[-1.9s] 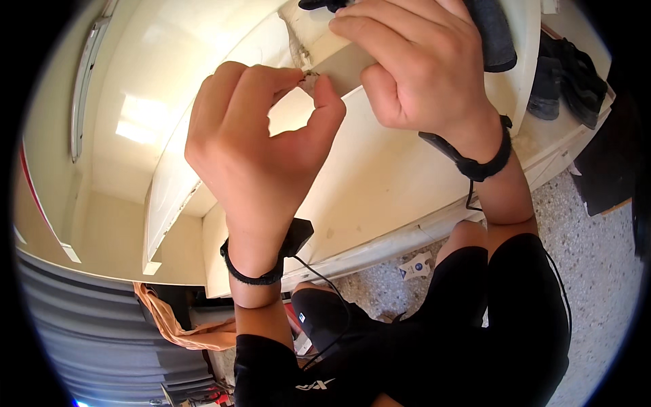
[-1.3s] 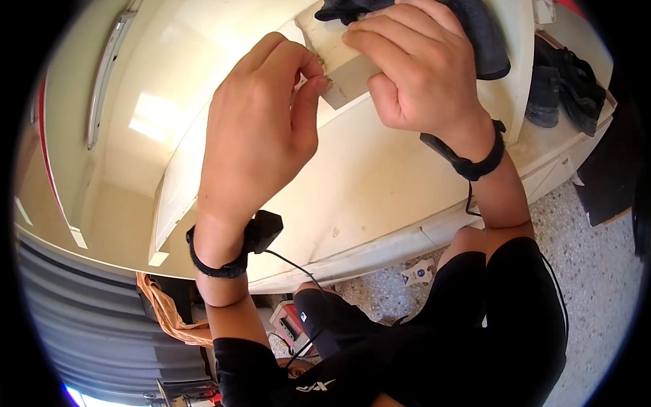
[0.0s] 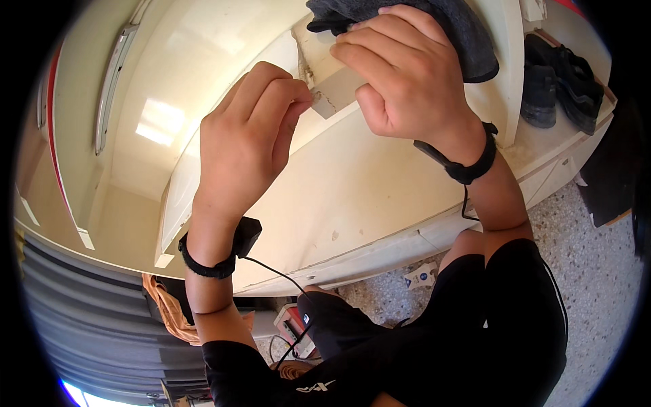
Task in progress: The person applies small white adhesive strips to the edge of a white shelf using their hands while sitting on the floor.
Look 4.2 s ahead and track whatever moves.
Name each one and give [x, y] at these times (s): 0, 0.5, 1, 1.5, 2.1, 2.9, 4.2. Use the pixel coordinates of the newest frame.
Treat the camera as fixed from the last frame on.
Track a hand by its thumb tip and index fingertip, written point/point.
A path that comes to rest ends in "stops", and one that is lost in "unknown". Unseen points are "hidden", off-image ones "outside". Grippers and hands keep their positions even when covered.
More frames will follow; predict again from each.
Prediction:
left hand: [301, 98]/[299, 98] [297, 107]/[309, 95] [297, 110]/[306, 101] [318, 154]/[322, 151] [306, 110]/[311, 100] [308, 104]/[309, 87] [300, 107]/[310, 92]

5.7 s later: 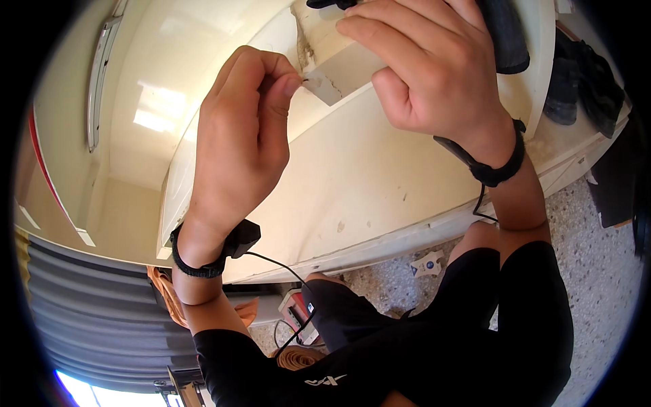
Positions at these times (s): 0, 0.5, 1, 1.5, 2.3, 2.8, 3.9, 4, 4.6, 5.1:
small white adhesive strip: [315, 84] [326, 85] [330, 90] [343, 80] [373, 54] [347, 75] [347, 75] [347, 75] [347, 75] [362, 59]
left hand: [285, 78]/[283, 80] [303, 84]/[301, 70] [347, 148]/[336, 141] [333, 78]/[332, 79] [365, 54]/[360, 58] [364, 154]/[361, 152] [317, 144]/[261, 111] [318, 141]/[261, 111] [317, 137]/[260, 112] [355, 72]/[317, 62]
right hand: [373, 47]/[358, 21] [383, 47]/[360, 19] [388, 50]/[362, 22] [422, 46]/[364, 20] [422, 41]/[380, 14] [371, 58]/[380, 19] [351, 49]/[377, 23] [349, 49]/[378, 20] [341, 50]/[381, 14] [369, 8]/[371, 22]

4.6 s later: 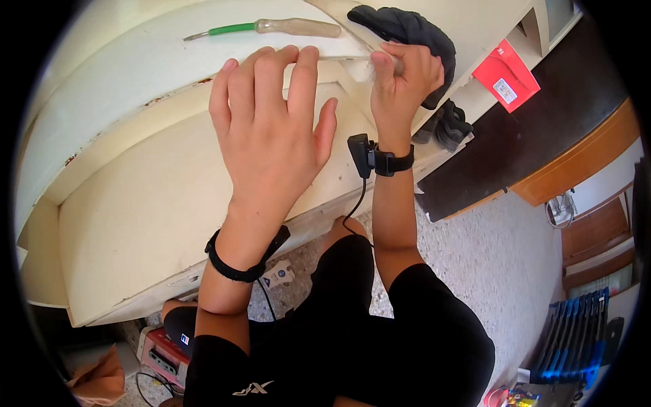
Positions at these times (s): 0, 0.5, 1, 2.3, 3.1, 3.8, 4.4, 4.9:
small white adhesive strip: [360, 69] [380, 68] hidden [357, 69] [357, 63] [356, 64] [357, 58] [362, 66]
left hand: [323, 99]/[314, 53] [370, 72]/[360, 52] [355, 57]/[349, 56] [356, 57]/[345, 48] [351, 51]/[350, 48] [341, 55]/[357, 49] [341, 63]/[360, 48] [337, 66]/[360, 49]
right hand: [358, 54]/[382, 49] [406, 50]/[379, 50] [397, 55]/[379, 53] [382, 74]/[389, 50] [386, 70]/[387, 49] [364, 69]/[370, 63] [354, 66]/[365, 65] [357, 74]/[366, 72]

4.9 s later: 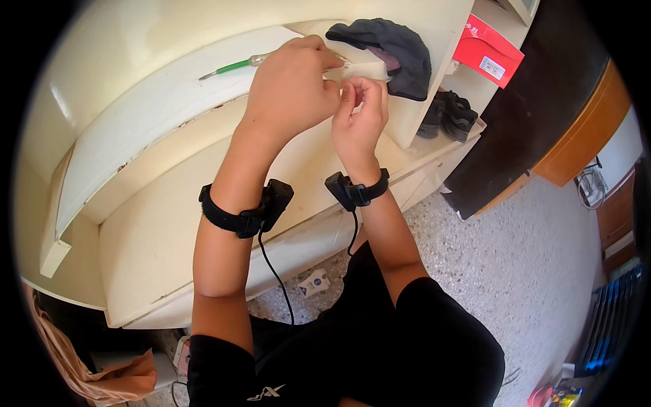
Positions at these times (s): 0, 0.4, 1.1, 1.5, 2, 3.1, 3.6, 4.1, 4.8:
left hand: [319, 81]/[337, 63] [320, 82]/[338, 63] [319, 83]/[336, 65] [336, 80]/[332, 66] [333, 76]/[329, 62] [334, 70]/[327, 71] [323, 82]/[327, 87] [330, 72]/[322, 73] [325, 71]/[322, 74]
right hand: [343, 84]/[349, 80] [334, 83]/[343, 78] [333, 86]/[338, 79] [362, 82]/[365, 83] [360, 74]/[351, 58] [369, 84]/[348, 60] [385, 79]/[372, 55] [374, 44]/[366, 40] [368, 54]/[371, 65]

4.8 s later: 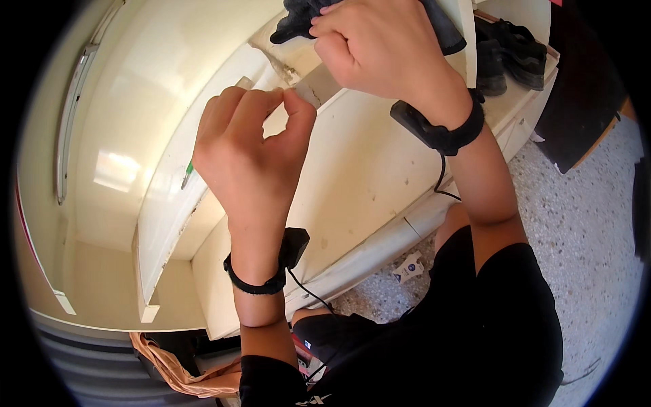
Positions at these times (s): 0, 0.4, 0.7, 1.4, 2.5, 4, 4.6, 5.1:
left hand: [284, 95]/[277, 107] [283, 93]/[273, 107] [302, 90]/[283, 90] [287, 95]/[283, 86] [287, 97]/[277, 93] [275, 101]/[272, 99] [282, 99]/[273, 94] [273, 109]/[265, 102]
right hand: [329, 35]/[350, 42] [330, 37]/[330, 34] [333, 36]/[325, 28] [338, 41]/[331, 30] stops

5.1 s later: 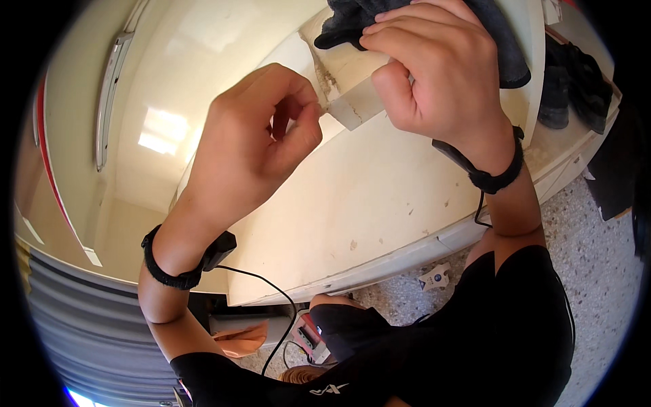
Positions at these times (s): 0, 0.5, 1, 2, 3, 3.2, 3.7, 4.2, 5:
left hand: [313, 117]/[304, 110] [320, 107]/[318, 99] [322, 113]/[318, 106] [312, 122]/[307, 112] [257, 170]/[245, 173] [261, 170]/[246, 176] [265, 157]/[249, 164] [244, 179]/[240, 186] [251, 189]/[246, 200]
right hand: [389, 56]/[382, 37] [389, 54]/[382, 35] [397, 54]/[375, 37] [403, 50]/[379, 39] [349, 107]/[317, 97] [317, 126]/[297, 124] [308, 115]/[315, 114] [299, 135]/[293, 135] [274, 163]/[277, 162]

